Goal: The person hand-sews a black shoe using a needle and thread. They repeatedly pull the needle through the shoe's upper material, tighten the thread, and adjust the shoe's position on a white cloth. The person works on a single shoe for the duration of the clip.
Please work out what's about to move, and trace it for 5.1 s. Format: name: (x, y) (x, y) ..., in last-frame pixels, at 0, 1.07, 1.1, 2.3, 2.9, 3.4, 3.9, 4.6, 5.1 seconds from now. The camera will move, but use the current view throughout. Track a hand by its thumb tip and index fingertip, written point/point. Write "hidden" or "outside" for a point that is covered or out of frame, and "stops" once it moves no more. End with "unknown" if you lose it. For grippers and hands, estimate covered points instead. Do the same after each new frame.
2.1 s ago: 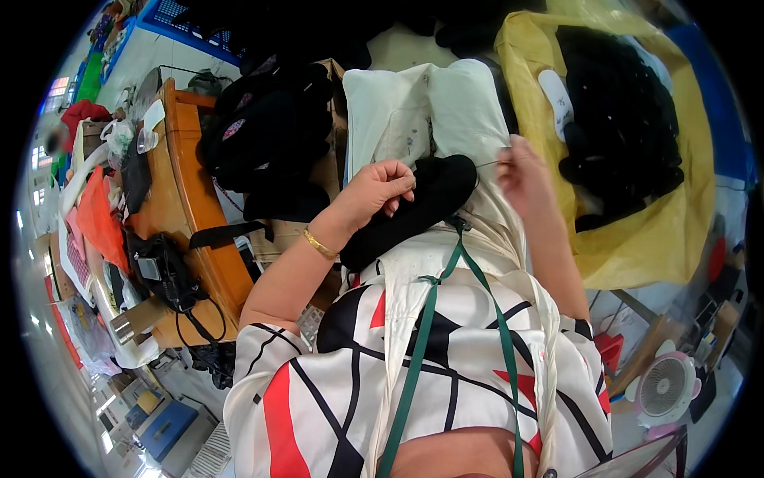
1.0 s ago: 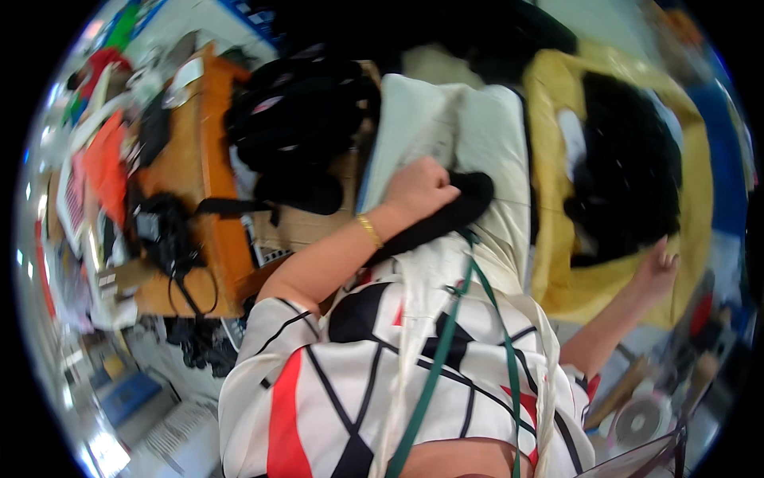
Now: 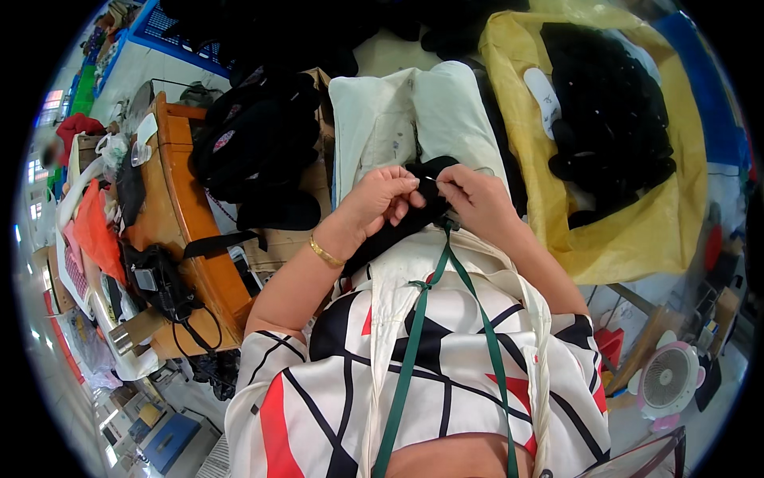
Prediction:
black cloth shoe: (403, 222) (413, 212) (414, 212) (410, 213) (408, 209) (405, 215) (403, 216) (396, 222) (435, 194)
sewing needle with black thread: (431, 179) (615, 152) (616, 153) (481, 159) (465, 125) (465, 125) (465, 125) hidden hidden
small metal thread snips: (446, 223) (446, 223) (446, 223) (446, 223) (446, 218) (444, 196) (438, 186) (421, 216) hidden
left hand: (415, 182)/(415, 186) (418, 184)/(414, 186) (418, 184)/(414, 185) (418, 177)/(413, 177) (418, 170)/(418, 173) (418, 175)/(418, 179) (418, 177)/(418, 181) (417, 175)/(415, 170) (442, 179)/(425, 184)
right hand: (445, 188)/(444, 182) (614, 150)/(612, 153) (614, 152)/(611, 156) (489, 168)/(489, 166) (444, 226)/(458, 218) (445, 202)/(449, 189) (440, 193)/(445, 183) (427, 220)/(429, 193) (491, 183)/(491, 178)

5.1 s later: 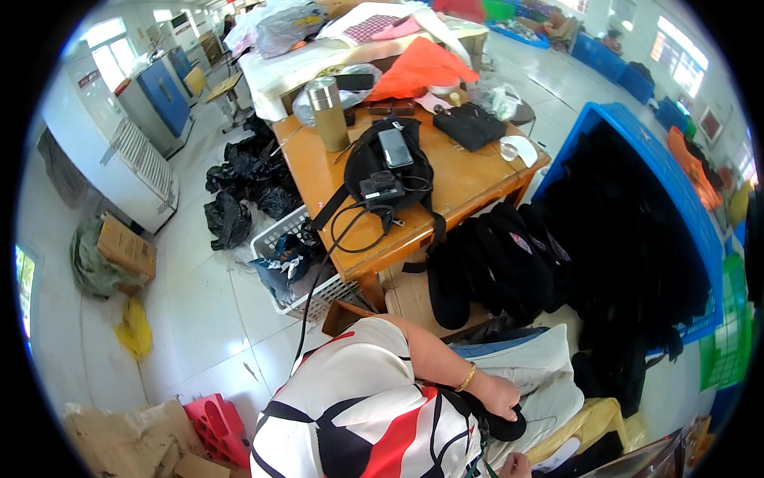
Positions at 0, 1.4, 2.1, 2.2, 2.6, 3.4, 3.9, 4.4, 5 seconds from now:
black cloth shoe: (495, 421) (516, 383) (544, 386) (532, 384) (534, 387) hidden hidden hidden hidden
sewing needle with black thread: hidden hidden hidden hidden hidden outside (527, 451) hidden hidden
black fabric bow with bead: hidden hidden hidden hidden hidden hidden (497, 410) (534, 402) (545, 391)
left hand: (510, 423)/(499, 411) (514, 401)/(508, 392) (540, 405)/(537, 401) (501, 429)/(521, 405) (492, 427)/(511, 417) (517, 395)/(516, 391) (507, 407)/(508, 400) (541, 389)/(532, 389) (546, 391)/(540, 391)
right hand: (510, 453)/(510, 451) (533, 414)/(514, 413) (547, 412)/(535, 401) (541, 405)/(530, 395) (520, 396)/(507, 399) outside (537, 455)/(529, 451) (538, 409)/(529, 407) (547, 408)/(558, 406)

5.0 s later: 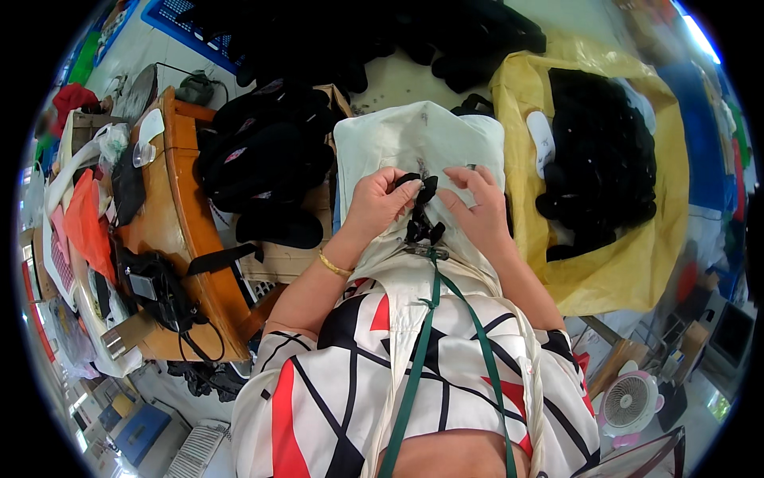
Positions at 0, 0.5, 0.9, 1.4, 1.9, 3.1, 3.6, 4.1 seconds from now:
small metal thread snips: (426, 252) (426, 252) (424, 246) (434, 189) (431, 190) (435, 196) (435, 230) (435, 230)
black fabric bow with bead: (419, 184) (406, 187) (393, 174) (406, 188) (413, 195) (417, 197) stops
left hand: (418, 184)/(416, 188) (407, 184)/(400, 193) (384, 162)/(381, 175) (397, 173)/(397, 187) (404, 179)/(406, 190) (405, 188)/(406, 204) (407, 196)/(414, 181) (418, 200)/(419, 195)
right hand: (441, 192)/(448, 176) (431, 193)/(441, 192) (429, 251)/(439, 247) (440, 196)/(439, 192) (439, 195)/(440, 198) (442, 192)/(439, 200) (443, 177)/(430, 192) (434, 188)/(432, 187)

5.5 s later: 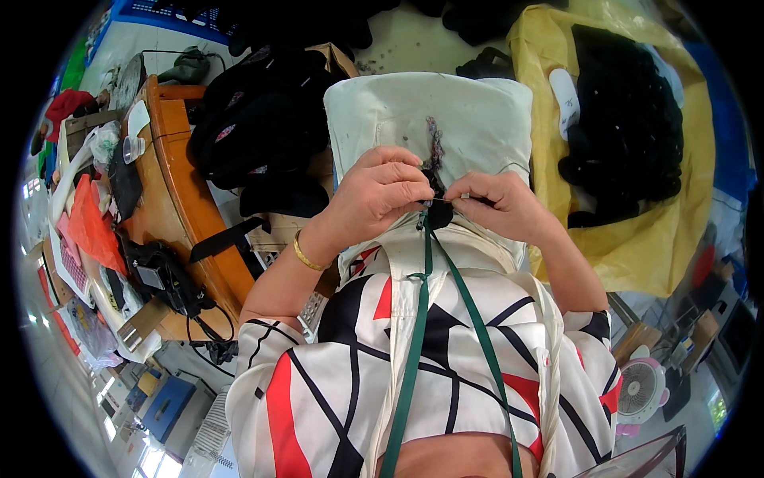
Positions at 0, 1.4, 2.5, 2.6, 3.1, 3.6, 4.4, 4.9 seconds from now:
sewing needle with black thread: (443, 200) (446, 214) (446, 215) (446, 214) (439, 207) (432, 198) (446, 185) (453, 178)
black fabric bow with bead: (434, 208) (440, 225) (441, 229) (442, 228) (434, 206) (425, 197) (410, 190) (431, 185)
left hand: (418, 207)/(428, 193) (429, 227)/(437, 212) (431, 229)/(440, 216) (432, 229)/(441, 215) (427, 215)/(430, 201) (423, 207)/(423, 193) (417, 196)/(416, 191) (396, 176)/(392, 170)
right hand: (462, 205)/(453, 200) (462, 219)/(450, 217) (457, 221)/(448, 220) (455, 221)/(445, 219) (447, 196)/(440, 183) (440, 210)/(443, 197) (679, 186)/(674, 195) (457, 182)/(459, 178)

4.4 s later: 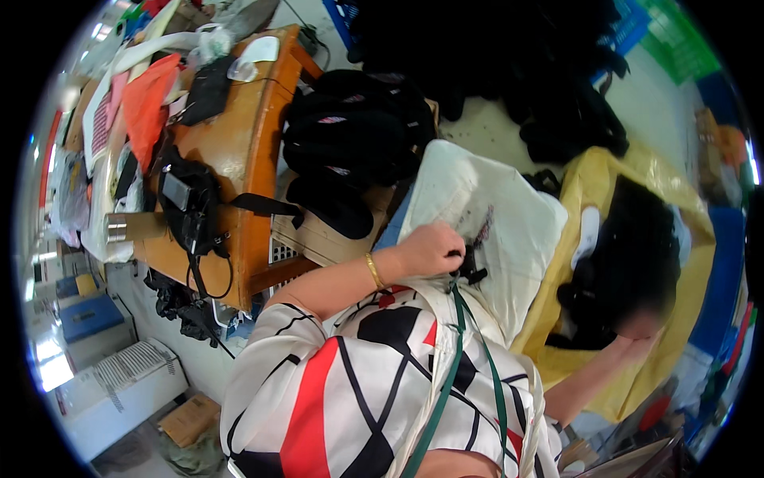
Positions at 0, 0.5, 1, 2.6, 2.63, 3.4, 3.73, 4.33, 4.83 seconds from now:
black cloth shoe: (352, 141) (352, 141) (369, 142) (438, 212) (437, 213) (446, 215) (445, 215) (441, 217) (459, 216)
sewing needle with black thread: (490, 260) (496, 257) (517, 243) (457, 213) (457, 213) (463, 223) (462, 224) (461, 212) (536, 216)
black fabric bow with bead: (455, 253) (479, 255) (495, 231) hidden hidden hidden hidden hidden (473, 227)
left hand: (458, 260)/(459, 256) (460, 236)/(458, 230) (377, 138)/(353, 140) (448, 209)/(439, 205) (448, 209)/(438, 206) (457, 216)/(460, 214) (458, 215)/(458, 211) (464, 226)/(468, 226) (488, 242)/(484, 234)
right hand: (657, 319)/(651, 325) (497, 261)/(500, 259) (513, 246)/(508, 247) (465, 225)/(465, 221) (465, 226)/(464, 222) (468, 230)/(467, 230) (468, 234)/(468, 229) (466, 225)/(470, 225) (533, 212)/(524, 215)

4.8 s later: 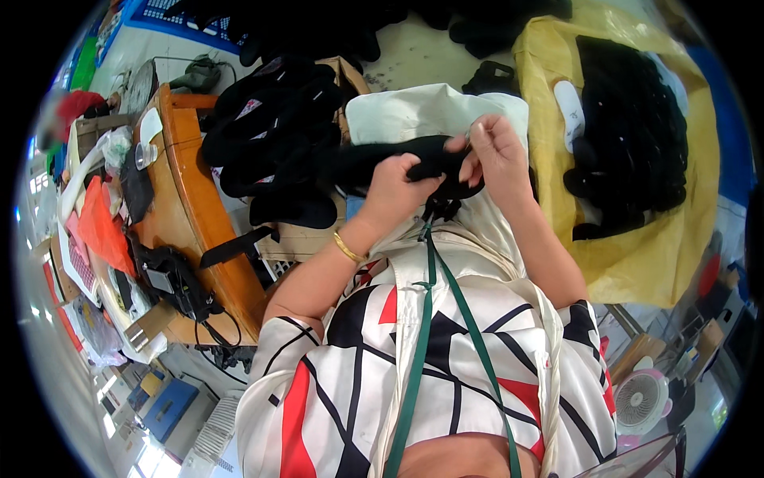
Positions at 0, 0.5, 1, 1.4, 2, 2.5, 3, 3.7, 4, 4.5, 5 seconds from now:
black cloth shoe: (400, 165) (439, 160) (431, 160) (431, 160) (431, 160) (431, 160) (431, 160) (431, 160) (431, 160) (431, 160) (434, 171)
sewing needle with black thread: (481, 128) (555, 167) (633, 184) (472, 195) (449, 199) (448, 197) (457, 204) (460, 206) (460, 207) (456, 198) (452, 187)
black fabric bow with bead: (418, 171) (443, 170) (427, 198) (436, 198) (436, 198) (438, 198) (452, 199) (454, 199) (454, 201) (446, 207) (436, 205)
left hand: (441, 180)/(435, 172) (460, 177)/(453, 162) (444, 200)/(434, 195) (431, 188)/(437, 194) (428, 187)/(437, 194) (431, 188)/(440, 194) (451, 206)/(451, 201) (451, 203)/(451, 199) (452, 206)/(453, 204) (452, 213)/(451, 209) (439, 209)/(437, 204)
right hand: (475, 125)/(467, 133) (572, 159)/(570, 164) (636, 184)/(633, 183) (477, 201)/(472, 197) (461, 210)/(456, 202) (461, 208)/(456, 201) (459, 208)/(457, 210) (462, 212)/(456, 207) (459, 211)/(456, 201) (469, 186)/(461, 171) (457, 193)/(455, 187)

